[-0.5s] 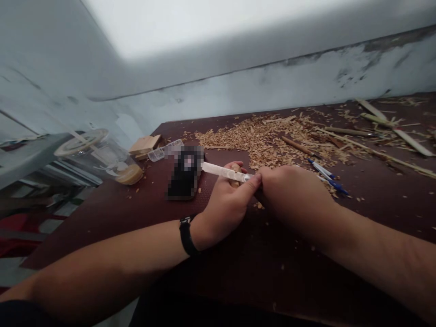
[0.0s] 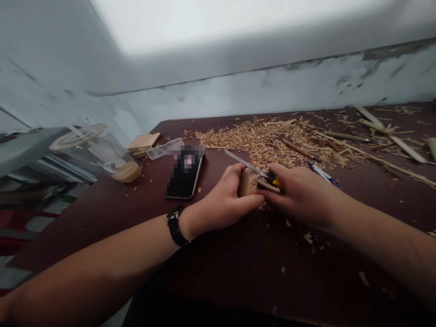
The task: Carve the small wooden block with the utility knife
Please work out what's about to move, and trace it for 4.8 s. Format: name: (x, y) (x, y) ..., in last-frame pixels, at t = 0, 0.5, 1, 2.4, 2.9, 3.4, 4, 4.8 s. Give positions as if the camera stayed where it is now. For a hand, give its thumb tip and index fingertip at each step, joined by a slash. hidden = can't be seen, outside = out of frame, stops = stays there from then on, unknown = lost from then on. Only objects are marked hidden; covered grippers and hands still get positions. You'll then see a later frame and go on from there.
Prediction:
small rounded wooden block: (248, 183) (244, 176) (250, 187) (244, 179) (250, 189) (244, 179) (246, 181) (251, 194)
utility knife: (258, 172) (253, 181) (252, 209) (257, 190) (252, 208) (252, 189) (252, 194) (259, 181)
left hand: (265, 196)/(254, 174) (273, 192)/(254, 178) (280, 206)/(251, 188) (279, 197)/(248, 184) (278, 209)/(252, 193) (275, 194)/(250, 186) (278, 197)/(248, 187) (278, 208)/(277, 188)
right hand: (262, 189)/(271, 187) (269, 196)/(277, 193) (282, 199)/(285, 205) (293, 198)/(290, 206) (280, 194)/(287, 205) (265, 202)/(280, 203) (286, 194)/(287, 203) (257, 197)/(256, 190)

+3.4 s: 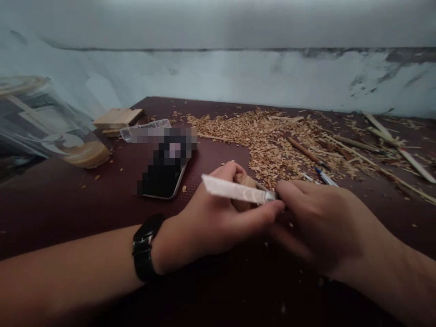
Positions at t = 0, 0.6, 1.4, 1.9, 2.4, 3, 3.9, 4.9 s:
small rounded wooden block: (245, 183) (246, 186) (251, 203) (251, 199) (253, 193) (235, 182) (235, 191) (250, 195)
utility knife: (251, 194) (250, 200) (262, 186) (281, 188) (246, 208) (236, 195) (238, 181) (248, 222)
left hand: (286, 210)/(251, 194) (289, 215)/(248, 195) (292, 235)/(289, 202) (293, 247)/(305, 199) (301, 231)/(282, 181) (277, 204)/(256, 166) (276, 192)/(255, 169) (295, 232)/(260, 184)
right hand: (266, 214)/(285, 218) (292, 205)/(294, 220) (258, 207)/(256, 197) (260, 198)/(248, 198) (272, 218)/(279, 225) (283, 203)/(280, 219) (277, 195)/(270, 208) (285, 223)/(299, 232)

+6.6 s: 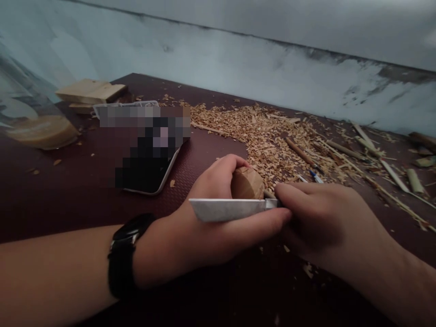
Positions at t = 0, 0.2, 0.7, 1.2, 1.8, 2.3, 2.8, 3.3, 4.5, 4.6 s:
small rounded wooden block: (247, 184) (244, 181) (251, 191) (244, 180) (249, 184) (246, 186) (241, 181) (254, 195) (238, 172) (236, 192)
utility knife: (249, 208) (249, 202) (247, 215) (246, 199) (241, 204) (239, 206) (239, 197) (235, 213) (242, 187) (244, 182)
left hand: (273, 219)/(254, 179) (283, 216)/(253, 183) (282, 231)/(256, 191) (283, 217)/(253, 184) (289, 218)/(255, 186) (297, 227)/(262, 187) (297, 217)/(252, 186) (295, 238)/(268, 198) (292, 211)/(247, 181) (290, 208)/(242, 177)
right hand: (281, 212)/(294, 222) (281, 215)/(291, 225) (282, 216)/(300, 225) (280, 217)/(291, 227) (280, 209)/(299, 221) (271, 217)/(287, 222) (293, 209)/(287, 221) (264, 216)/(281, 218) (289, 208)/(290, 223) (280, 205)/(288, 223)

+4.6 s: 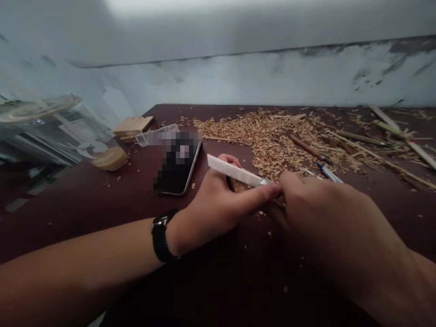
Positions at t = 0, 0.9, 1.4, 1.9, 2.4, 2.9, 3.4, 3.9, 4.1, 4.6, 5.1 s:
small rounded wooden block: (239, 184) (253, 180) (253, 176) (246, 188) (244, 169) (239, 167) (242, 174) (246, 181) (249, 185) (252, 185) (248, 176)
utility knife: (249, 178) (244, 196) (249, 188) (310, 142) (298, 142) (267, 172) (269, 184) (257, 197) (260, 205) (261, 209) (262, 192)
left hand: (282, 192)/(244, 173) (285, 216)/(273, 169) (277, 209)/(281, 175) (239, 156)/(281, 163) (277, 191)/(251, 150) (267, 188)/(237, 143) unknown
right hand: (282, 194)/(290, 208) (271, 204)/(270, 197) (265, 202)/(265, 193) (284, 163)/(300, 174) (276, 165)/(292, 179) (271, 186)/(284, 193) (273, 197)/(296, 201) (276, 206)/(295, 208) (282, 209)/(300, 212) (281, 210)/(301, 213) (278, 200)/(304, 207)

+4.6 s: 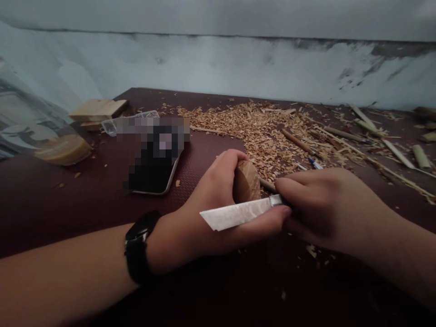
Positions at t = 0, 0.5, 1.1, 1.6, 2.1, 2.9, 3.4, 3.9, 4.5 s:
small rounded wooden block: (247, 182) (243, 172) (250, 181) (244, 176) (249, 185) (239, 175) (246, 189) (237, 173) (250, 183)
utility knife: (256, 208) (256, 190) (258, 204) (256, 195) (256, 205) (256, 191) (255, 209) (254, 190) (248, 208)
left hand: (293, 210)/(252, 169) (283, 197)/(246, 180) (291, 207)/(256, 171) (275, 205)/(250, 175) (288, 218)/(256, 184) (281, 204)/(248, 179) (284, 226)/(255, 188) (289, 209)/(245, 182) (294, 226)/(269, 164)
right hand: (277, 208)/(299, 212) (274, 198)/(302, 205) (279, 212)/(298, 211) (278, 203)/(299, 207) (278, 215)/(298, 216) (283, 197)/(295, 210) (282, 206)/(298, 214) (281, 202)/(296, 216) (276, 212)/(291, 219)

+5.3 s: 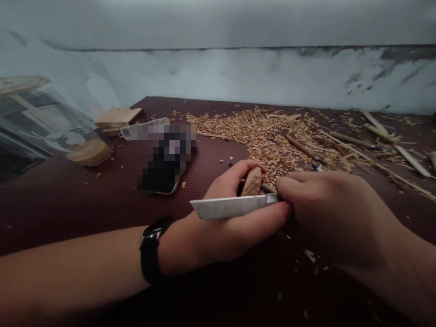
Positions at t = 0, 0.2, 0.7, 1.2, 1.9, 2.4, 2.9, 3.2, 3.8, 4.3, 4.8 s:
small rounded wooden block: (252, 183) (250, 175) (252, 185) (247, 179) (251, 187) (241, 176) (253, 187) (243, 183) (240, 178) (244, 177) (246, 181)
utility knife: (249, 203) (251, 193) (244, 204) (239, 198) (235, 209) (234, 192) (238, 204) (237, 204) (239, 202) (238, 194) (243, 198)
left hand: (293, 217)/(272, 178) (293, 209)/(268, 176) (288, 212)/(267, 173) (282, 198)/(262, 171) (283, 206)/(273, 182) (274, 185)/(253, 171) (289, 210)/(269, 186) (281, 213)/(260, 176) (283, 219)/(257, 172) (275, 197)/(261, 159) (282, 199)/(268, 174)
right hand: (294, 200)/(294, 212) (292, 198)/(294, 213) (280, 206)/(285, 209) (281, 195)/(279, 204) (280, 202)/(275, 206) (281, 200)/(272, 213) (276, 205)/(279, 209) (268, 213)/(271, 205) (269, 215)/(267, 218) (269, 197)/(271, 198) (287, 191)/(282, 197)

